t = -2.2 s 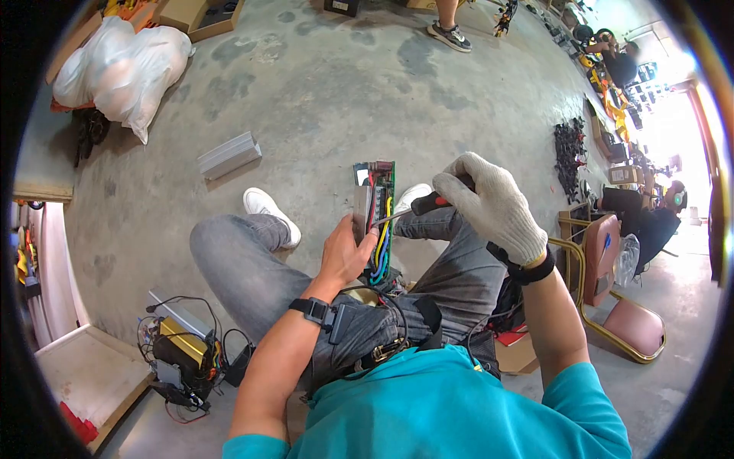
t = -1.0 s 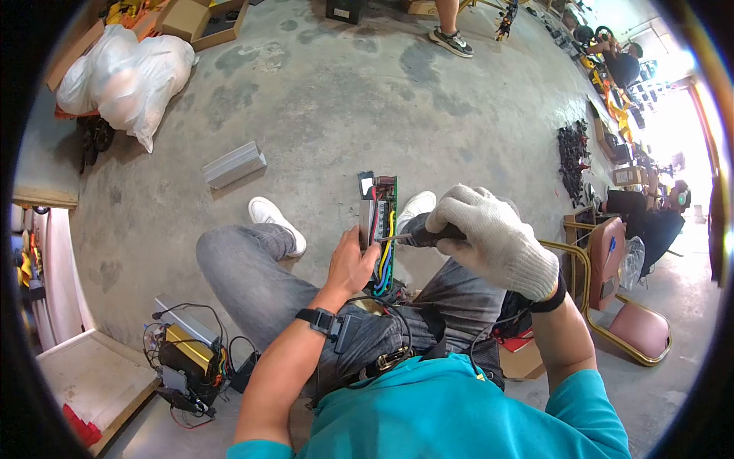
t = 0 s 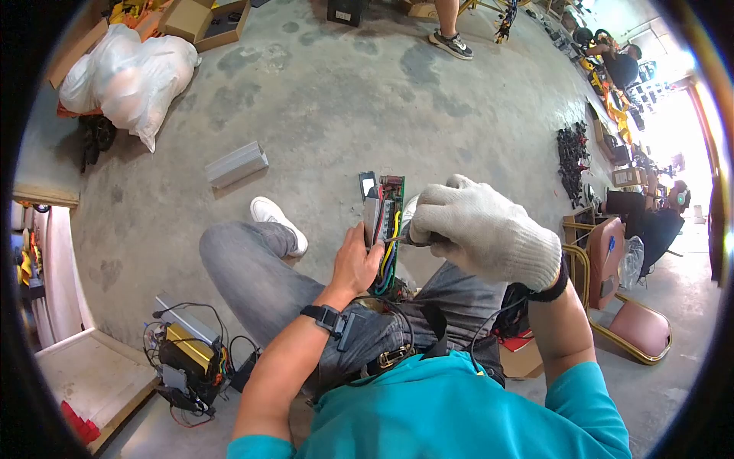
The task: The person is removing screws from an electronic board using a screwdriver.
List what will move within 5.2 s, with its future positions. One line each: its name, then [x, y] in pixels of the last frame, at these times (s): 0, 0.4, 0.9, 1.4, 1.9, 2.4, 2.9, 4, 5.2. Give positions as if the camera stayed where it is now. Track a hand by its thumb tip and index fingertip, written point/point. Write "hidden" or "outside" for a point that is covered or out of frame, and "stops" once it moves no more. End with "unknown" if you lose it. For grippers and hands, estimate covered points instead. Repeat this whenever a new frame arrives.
screwdriver with red and black handle: [413, 235] [414, 228] [423, 223] [421, 227] [437, 213] [425, 206] [422, 206] [440, 222] [411, 226]
right hand: [439, 243]/[429, 231] [430, 233]/[421, 217] [432, 230]/[426, 195] [429, 239]/[427, 196] [449, 221]/[460, 183] [431, 209]/[440, 176] [425, 208]/[433, 172] [451, 226]/[462, 194] [419, 241]/[433, 205]

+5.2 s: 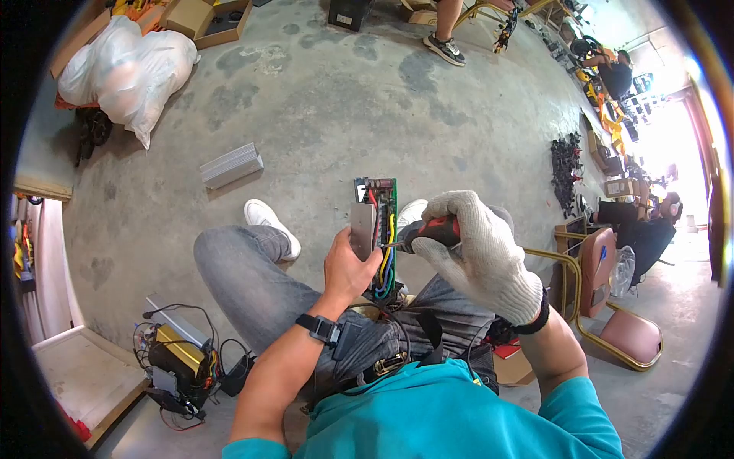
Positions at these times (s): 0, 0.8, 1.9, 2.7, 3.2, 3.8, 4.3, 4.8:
screwdriver with red and black handle: [413, 235] [411, 232] [417, 242] [406, 235] [398, 236] [399, 232] stops
right hand: [420, 250]/[435, 214] [413, 242]/[432, 206] [430, 247]/[439, 214] [422, 243]/[418, 207] [402, 249]/[392, 214] [404, 239]/[395, 205] [406, 240]/[404, 207] [416, 245]/[411, 213]

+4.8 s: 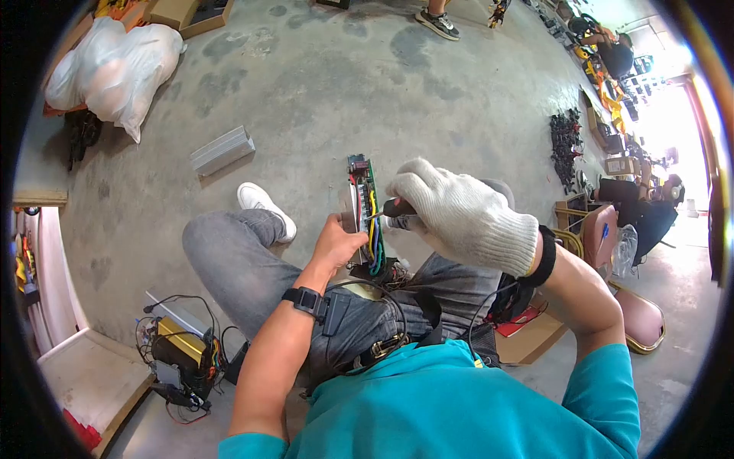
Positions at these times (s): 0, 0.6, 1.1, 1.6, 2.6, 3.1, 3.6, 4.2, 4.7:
green circuit board with metal plate and colored wires: [364, 211] [364, 213] [367, 213] [354, 217] [340, 213] [334, 212] [328, 207] [317, 194] [323, 190]
screwdriver with red and black handle: [396, 208] [397, 208] [444, 187] [455, 158] [371, 190] [360, 186] [362, 186] [411, 187] [426, 211]
left hand: [364, 234]/[348, 219] [363, 237]/[348, 221] [368, 235]/[351, 217] [353, 234]/[346, 218] [346, 230]/[339, 222] [341, 232]/[336, 221] [333, 229]/[334, 215] [306, 215]/[319, 202] [308, 208]/[334, 181]
right hand: [409, 221]/[403, 186] [412, 221]/[405, 196] [463, 188]/[466, 164] [462, 160]/[462, 170] [367, 189]/[371, 198] [356, 184]/[357, 188] [362, 185]/[363, 189] [424, 192]/[418, 188] [441, 217]/[430, 213]

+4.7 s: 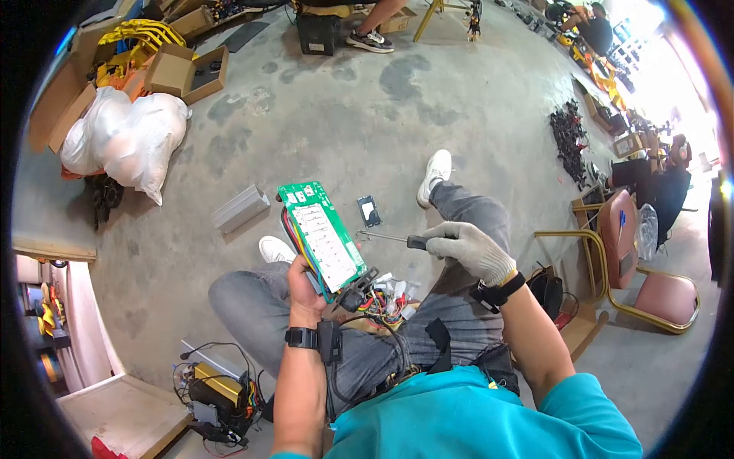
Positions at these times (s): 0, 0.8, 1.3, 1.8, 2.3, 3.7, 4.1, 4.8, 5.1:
green circuit board with metal plate and colored wires: [322, 238] [327, 238] [330, 239] [332, 238] [332, 241] [334, 242] [342, 247] [353, 248] [353, 247]
screwdriver with red and black handle: [417, 242] [429, 250] [431, 252] [427, 251] [425, 249] [419, 233] [446, 212] [400, 241] [399, 243]
left hand: [310, 255]/[332, 228] [312, 251]/[338, 225] [316, 254]/[342, 225] [317, 254]/[343, 226] [318, 254]/[341, 229] [320, 257]/[344, 233] [341, 266]/[341, 258] [355, 266]/[345, 261] [359, 268]/[346, 265]
right hand: [430, 246]/[424, 243] [442, 247]/[438, 257] [445, 249]/[443, 261] [441, 254]/[435, 253] [435, 255]/[436, 241] [427, 237]/[430, 217] [469, 217]/[471, 192] [421, 253]/[418, 219] [417, 254]/[414, 224]

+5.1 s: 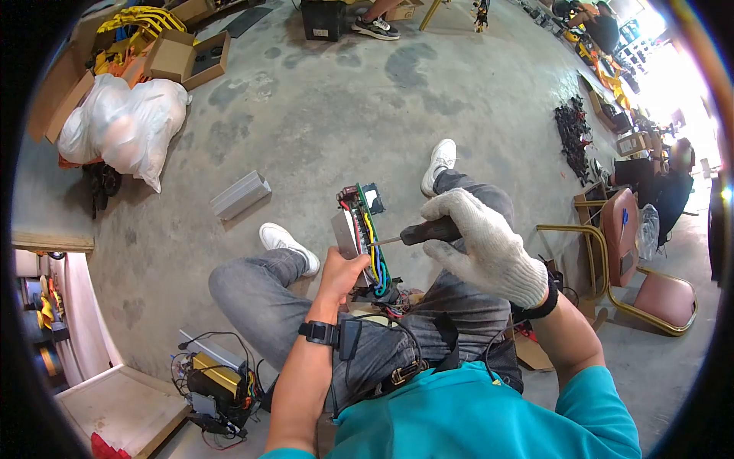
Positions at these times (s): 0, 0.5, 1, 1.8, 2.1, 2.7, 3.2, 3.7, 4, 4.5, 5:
screwdriver with red and black handle: [415, 234] [413, 239] [410, 239] [411, 241] [414, 243] [413, 244] [413, 246] [411, 249] [412, 246] [414, 248] [419, 245]
right hand: [433, 246]/[431, 214] [427, 251]/[425, 223] [423, 254]/[417, 229] [424, 256]/[420, 234] [429, 258]/[424, 237] [424, 258]/[416, 232] [437, 260]/[428, 233] [425, 268]/[423, 242] [435, 256]/[431, 237] [438, 250]/[431, 230] [438, 256]/[438, 231]

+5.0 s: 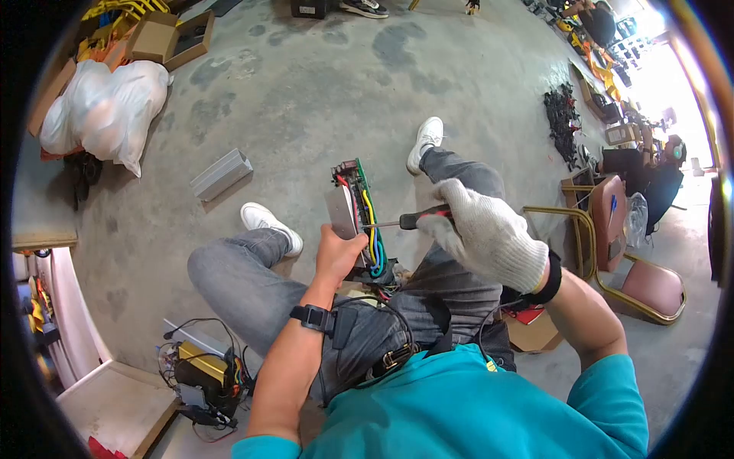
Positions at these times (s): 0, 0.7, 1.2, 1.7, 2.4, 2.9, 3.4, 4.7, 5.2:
green circuit board with metal plate and colored wires: [356, 215] [356, 215] [356, 219] [354, 218] [354, 218] [354, 218] [354, 221] [344, 223] [327, 224]
screwdriver with red and black handle: [412, 220] [411, 224] [412, 227] [409, 227] [407, 230] [406, 230] [404, 228] [433, 148] [370, 180]
left hand: [363, 237]/[341, 230] [361, 236]/[341, 228] [362, 240]/[344, 228] [361, 239]/[342, 229] [359, 237]/[341, 229] [357, 240]/[340, 228] [356, 249]/[342, 232] [345, 246]/[340, 232] [331, 245]/[324, 229]
right hand: [432, 232]/[432, 206] [428, 242]/[422, 216] [429, 230]/[428, 201] [437, 239]/[437, 214] [434, 254]/[420, 234] [417, 252]/[410, 222] [439, 249]/[432, 220] [448, 151]/[449, 149] [372, 180]/[375, 180]

